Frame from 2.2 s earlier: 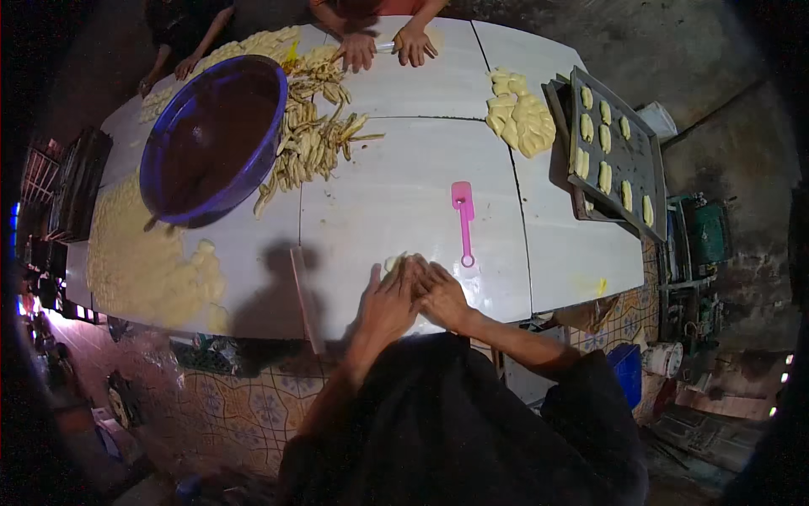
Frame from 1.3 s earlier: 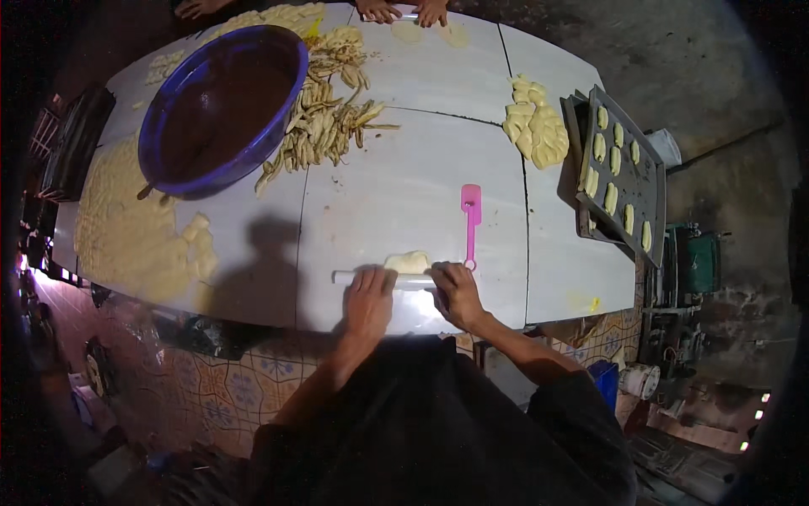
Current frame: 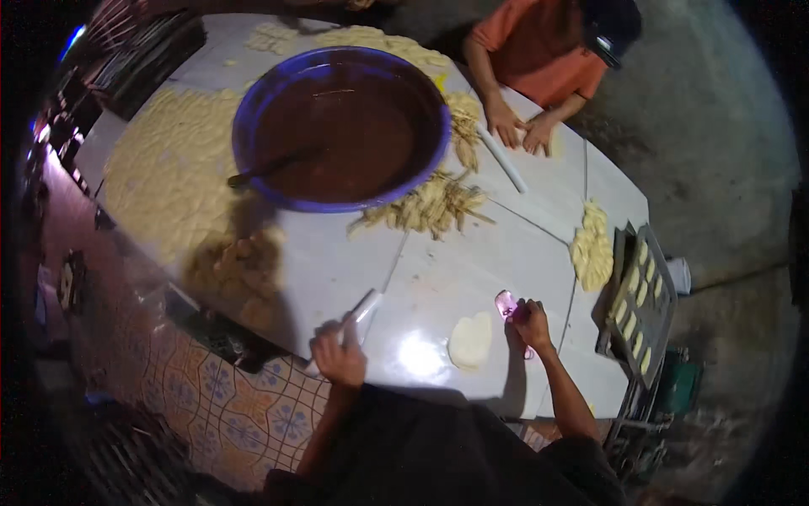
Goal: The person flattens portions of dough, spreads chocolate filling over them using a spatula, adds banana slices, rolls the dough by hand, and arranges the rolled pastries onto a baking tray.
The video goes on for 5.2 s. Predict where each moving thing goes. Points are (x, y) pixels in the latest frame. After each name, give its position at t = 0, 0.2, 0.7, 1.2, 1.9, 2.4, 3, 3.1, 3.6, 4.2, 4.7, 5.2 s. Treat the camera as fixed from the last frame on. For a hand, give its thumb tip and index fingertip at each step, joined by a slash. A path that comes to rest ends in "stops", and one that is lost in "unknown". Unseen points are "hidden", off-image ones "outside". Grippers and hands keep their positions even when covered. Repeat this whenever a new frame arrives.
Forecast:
translucent white rolling pin: (344, 331) (347, 331) (346, 332) (342, 329) (329, 328) (338, 330) (327, 331) (331, 327) (339, 326) stops
pink plastic spatula: (514, 318) (486, 239) (369, 182) (483, 240) (481, 373) (504, 358) (529, 340) stops
banana slice: hidden hidden hidden hidden hidden hidden (453, 237) (460, 271) (473, 274) (465, 327) (460, 344) hidden
left hand: (346, 332)/(347, 315) (352, 331)/(350, 320) (357, 338)/(356, 320) (343, 328)/(344, 312) (332, 328)/(332, 309) (340, 328)/(340, 309) (332, 331)/(327, 310) (344, 325)/(334, 303) (424, 323)/(432, 309) (454, 308)/(459, 301) (448, 359)/(451, 352) (454, 347)/(464, 329)
right hand: (509, 313)/(520, 305) (483, 237)/(482, 227) (364, 185)/(364, 184) (482, 241)/(471, 244) (479, 382)/(482, 370) (432, 241)/(432, 226) (471, 231)/(469, 226) (474, 261)/(474, 254) (482, 271)/(480, 265) (474, 326)/(471, 316) (466, 364)/(465, 355) (475, 350)/(475, 335)

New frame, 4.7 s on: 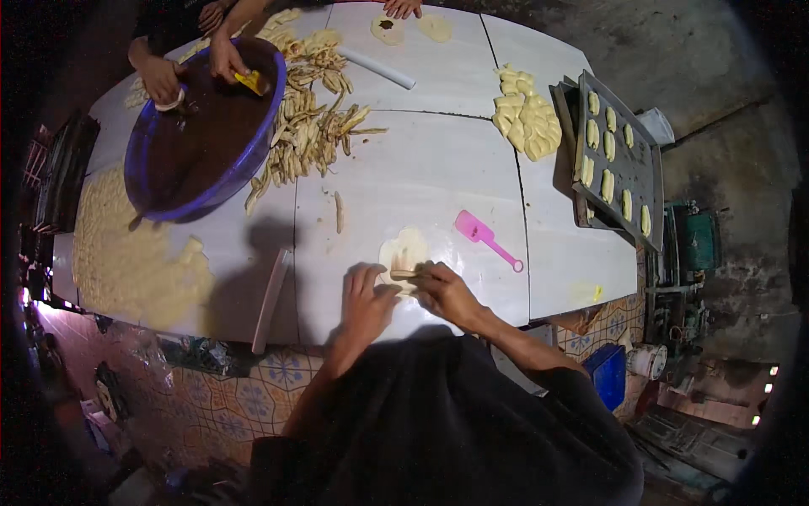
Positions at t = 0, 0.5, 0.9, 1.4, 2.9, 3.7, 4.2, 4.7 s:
pale dough portion: (404, 263) (406, 256) (401, 252) (394, 234) (412, 333) stops
pale dough portion: hidden hidden hidden hidden hidden hidden (233, 307) (371, 279)
left hand: (395, 294)/(394, 285) (397, 278)/(398, 256) (399, 260)/(377, 229) (387, 241)/(385, 206) (327, 302)/(322, 295) (257, 340)/(248, 329) (239, 326)/(203, 308) (342, 277)/(339, 268)
right hand: (420, 292)/(414, 282) (424, 273)/(416, 258) (405, 265)/(415, 233) (411, 239)/(404, 221) (410, 256)/(417, 219) (278, 283)/(272, 276) (237, 311)/(233, 298) (407, 282)/(382, 237)

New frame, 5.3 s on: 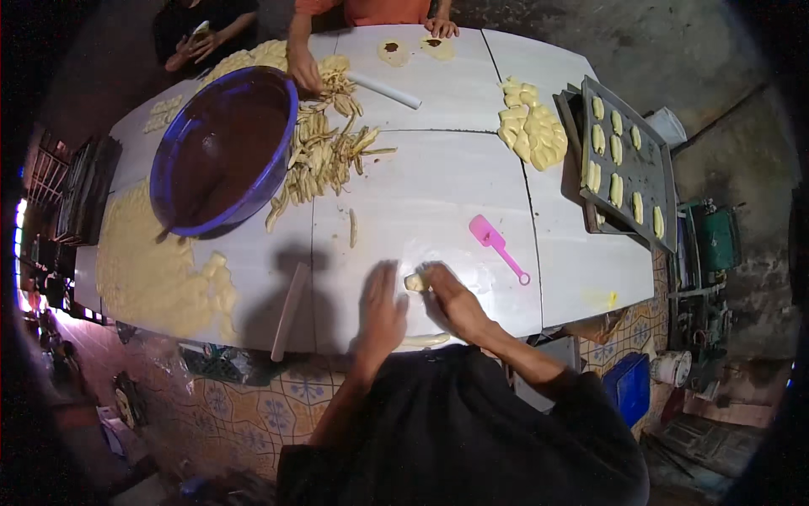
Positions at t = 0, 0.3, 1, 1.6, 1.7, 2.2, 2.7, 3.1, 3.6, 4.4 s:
translucent white rolling pin: (289, 311) (289, 311) (409, 289) (398, 236) (411, 232) (291, 316) (286, 322) (289, 320) (293, 320) (283, 318)
pink plastic spatula: (496, 244) (496, 244) (496, 244) (496, 244) (487, 241) (438, 221) (256, 179) (266, 171) (439, 289) (500, 249)
left hand: (411, 292)/(398, 261) (440, 320)/(413, 271) (400, 301)/(402, 283) (394, 189)/(373, 161) (415, 203)/(394, 164) (307, 309)/(297, 294) (314, 316)/(308, 304) (313, 315)/(303, 302) (304, 316)/(292, 293) (301, 307)/(286, 285)
right hand: (431, 293)/(425, 269) (433, 304)/(427, 277) (443, 292)/(440, 273) (445, 209)/(446, 195) (478, 212)/(485, 200) (443, 224)/(442, 215) (257, 187)/(258, 183) (283, 169)/(282, 179) (440, 306)/(428, 281) (347, 225)/(350, 214)

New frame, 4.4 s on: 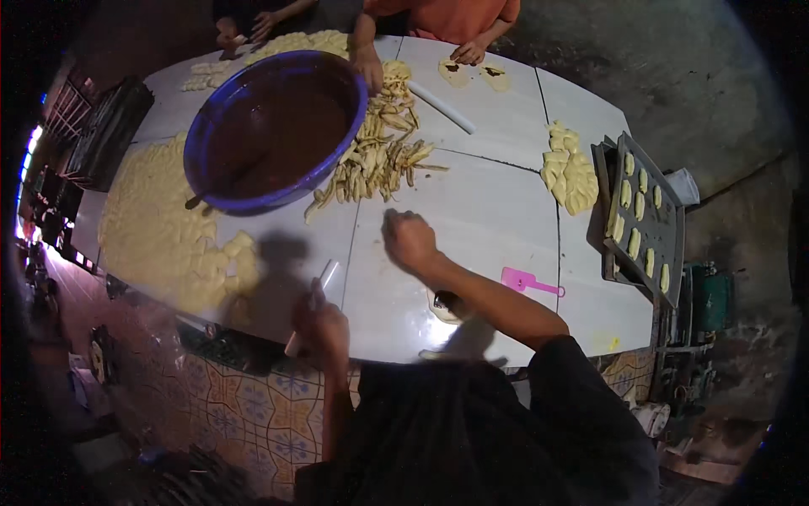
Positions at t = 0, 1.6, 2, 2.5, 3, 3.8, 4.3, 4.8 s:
pale dough portion: (441, 355) (441, 355) (441, 355) (441, 355) (440, 357) (682, 228) (654, 270) (654, 270)
pale dough portion: (447, 305) (453, 289) (451, 281) (451, 264) (443, 346) (685, 231) (658, 270) (658, 270)
left hand: (326, 300)/(318, 275) (437, 300)/(445, 274) (441, 290)/(431, 261) (434, 265)/(443, 248) (419, 354)/(432, 324) (447, 299)/(443, 291) (397, 306)/(390, 296) (366, 306)/(362, 293)
right hand: (392, 230)/(397, 220) (468, 294)/(464, 286) (453, 295)/(467, 268) (464, 274)/(463, 258) (445, 366)/(448, 329) (675, 226)/(678, 222) (603, 333)/(613, 321) (563, 340)/(558, 337)

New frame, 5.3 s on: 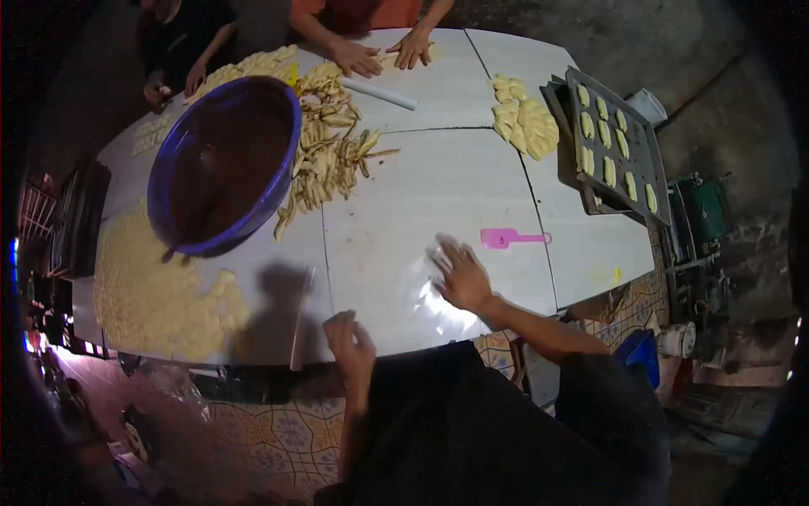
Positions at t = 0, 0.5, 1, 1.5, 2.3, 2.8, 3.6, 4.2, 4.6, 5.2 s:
translucent white rolling pin: (303, 318) (303, 318) (303, 318) (303, 318) (303, 318) (429, 292) (424, 238) (310, 326) (311, 328) (305, 336)
pink plastic spatula: (511, 238) (511, 238) (511, 238) (511, 238) (511, 238) (511, 238) (511, 238) (408, 177) (258, 180) (340, 202)
pale dough portion: hidden hidden (287, 241) (424, 297) (439, 276) stops
left hand: (352, 321)/(351, 310) (244, 340)/(228, 325) (255, 290)/(231, 278) (412, 287)/(410, 272) (449, 308)/(420, 268) (408, 299)/(414, 284) (381, 190)/(356, 172) (316, 330)/(302, 310) (320, 324)/(306, 312) (311, 340)/(294, 321)
right hand: (432, 277)/(432, 246) (263, 277)/(256, 268) (293, 216)/(292, 214) (430, 294)/(423, 275) (454, 291)/(449, 269) (463, 289)/(459, 269) (455, 209)/(456, 198) (413, 186)/(406, 182) (276, 197)/(273, 196) (392, 222)/(371, 231)

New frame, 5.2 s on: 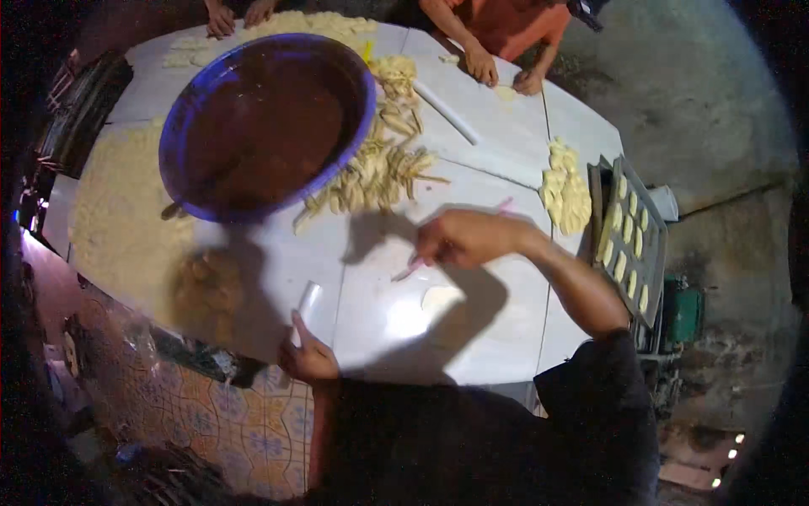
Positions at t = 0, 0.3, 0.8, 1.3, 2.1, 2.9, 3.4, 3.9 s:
pink plastic spatula: (436, 252) (481, 331) (521, 324) (545, 318) (545, 318) (545, 318) (520, 317) (442, 249)
thick banana slice: hidden hidden hidden hidden (388, 211) (391, 246) stops
left hand: (302, 334)/(291, 309) (301, 319)/(292, 299) (301, 325)/(296, 302) (315, 328)/(302, 300) (310, 322)/(298, 297) (319, 317)/(308, 298) (368, 265)/(372, 248) (374, 260)/(366, 238)
right hand: (440, 260)/(416, 260) (463, 338)/(456, 317) (514, 308)/(517, 302) (376, 188)/(385, 176) (381, 211)/(379, 202) (438, 257)/(428, 238) (514, 313)/(518, 294) (431, 247)/(431, 235)

